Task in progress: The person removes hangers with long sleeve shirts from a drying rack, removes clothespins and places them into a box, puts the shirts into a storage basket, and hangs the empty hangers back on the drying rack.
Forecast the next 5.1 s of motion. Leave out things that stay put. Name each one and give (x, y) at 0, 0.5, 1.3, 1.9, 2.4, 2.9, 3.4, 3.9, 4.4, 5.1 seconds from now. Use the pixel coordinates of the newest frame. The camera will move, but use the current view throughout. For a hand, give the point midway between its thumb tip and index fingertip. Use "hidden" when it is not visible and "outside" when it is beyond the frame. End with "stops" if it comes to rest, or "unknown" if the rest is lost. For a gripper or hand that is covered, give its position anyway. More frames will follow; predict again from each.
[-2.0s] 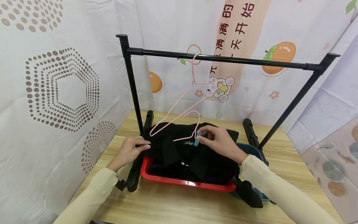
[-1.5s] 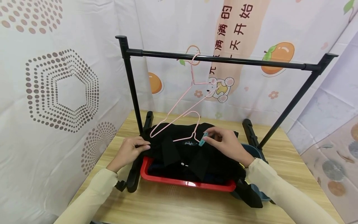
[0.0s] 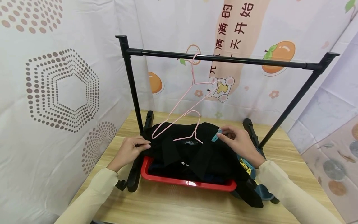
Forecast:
blue clothespin: (216, 136) (222, 137) (232, 145) (239, 151) (247, 157) (248, 161) (248, 165) hidden hidden hidden
right hand: (218, 133) (224, 134) (235, 142) (243, 147) (249, 156) (249, 161) (247, 167) (247, 172) (244, 162) (241, 165)

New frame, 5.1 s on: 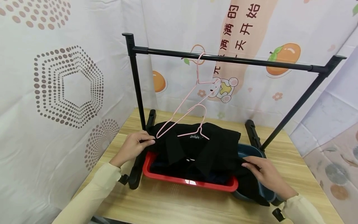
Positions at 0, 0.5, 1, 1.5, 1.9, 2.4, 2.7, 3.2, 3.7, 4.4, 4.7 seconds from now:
pink wire hanger: (199, 133) (199, 134) (186, 140) (182, 139) (180, 139) (174, 134) (173, 133) (170, 131) stops
left hand: (153, 142) (160, 143) (169, 145) (168, 142) (170, 141) (166, 135) (167, 133) (166, 130) stops
right hand: (243, 166) (249, 164) (241, 162) (235, 160) (236, 160) (245, 152) (235, 151) (237, 145) (225, 150) (230, 149) (233, 147)

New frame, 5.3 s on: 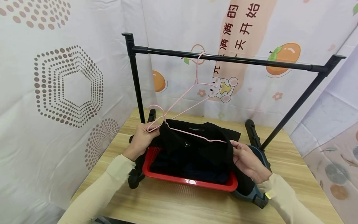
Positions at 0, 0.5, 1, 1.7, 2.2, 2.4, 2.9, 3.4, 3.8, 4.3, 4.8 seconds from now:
right hand: (226, 148) (225, 147) (225, 151) (232, 145) (224, 147) (225, 147) (232, 157) (229, 157) (226, 155) (222, 157) (216, 150)

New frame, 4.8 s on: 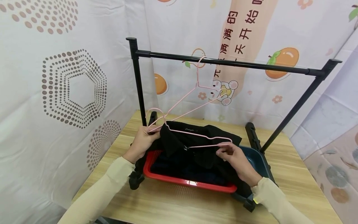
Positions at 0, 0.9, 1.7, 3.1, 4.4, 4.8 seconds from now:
pink wire hanger: (167, 129) (172, 134) (187, 137) (214, 136) (236, 124) (247, 120)
left hand: (163, 131) (166, 137) (165, 140) (159, 141) (159, 149) (158, 151)
right hand: (216, 151) (217, 148) (232, 150) (259, 152) (282, 148) (290, 144)

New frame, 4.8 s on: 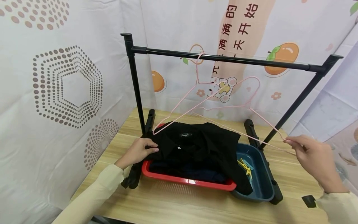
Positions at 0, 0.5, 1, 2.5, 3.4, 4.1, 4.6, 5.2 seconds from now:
pink wire hanger: (246, 118) (258, 110) (263, 107) (283, 110) (281, 107) (272, 106) stops
left hand: (156, 150) (156, 150) (153, 149) (145, 157) (145, 157) (143, 147) (145, 143) (147, 138)
right hand: (290, 142) (306, 137) (314, 134) (326, 138) (322, 137) (264, 163) (235, 166) (237, 156)

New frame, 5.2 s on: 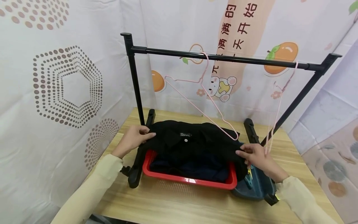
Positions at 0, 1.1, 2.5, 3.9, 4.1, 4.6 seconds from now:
black long sleeve shirt: (194, 142) (194, 146) (192, 143) (191, 150) stops
left hand: (148, 138) (163, 153) (168, 124) (153, 162) (156, 157) (163, 129)
right hand: (237, 155) (221, 154) (228, 127) (209, 173) (212, 170) (223, 135)

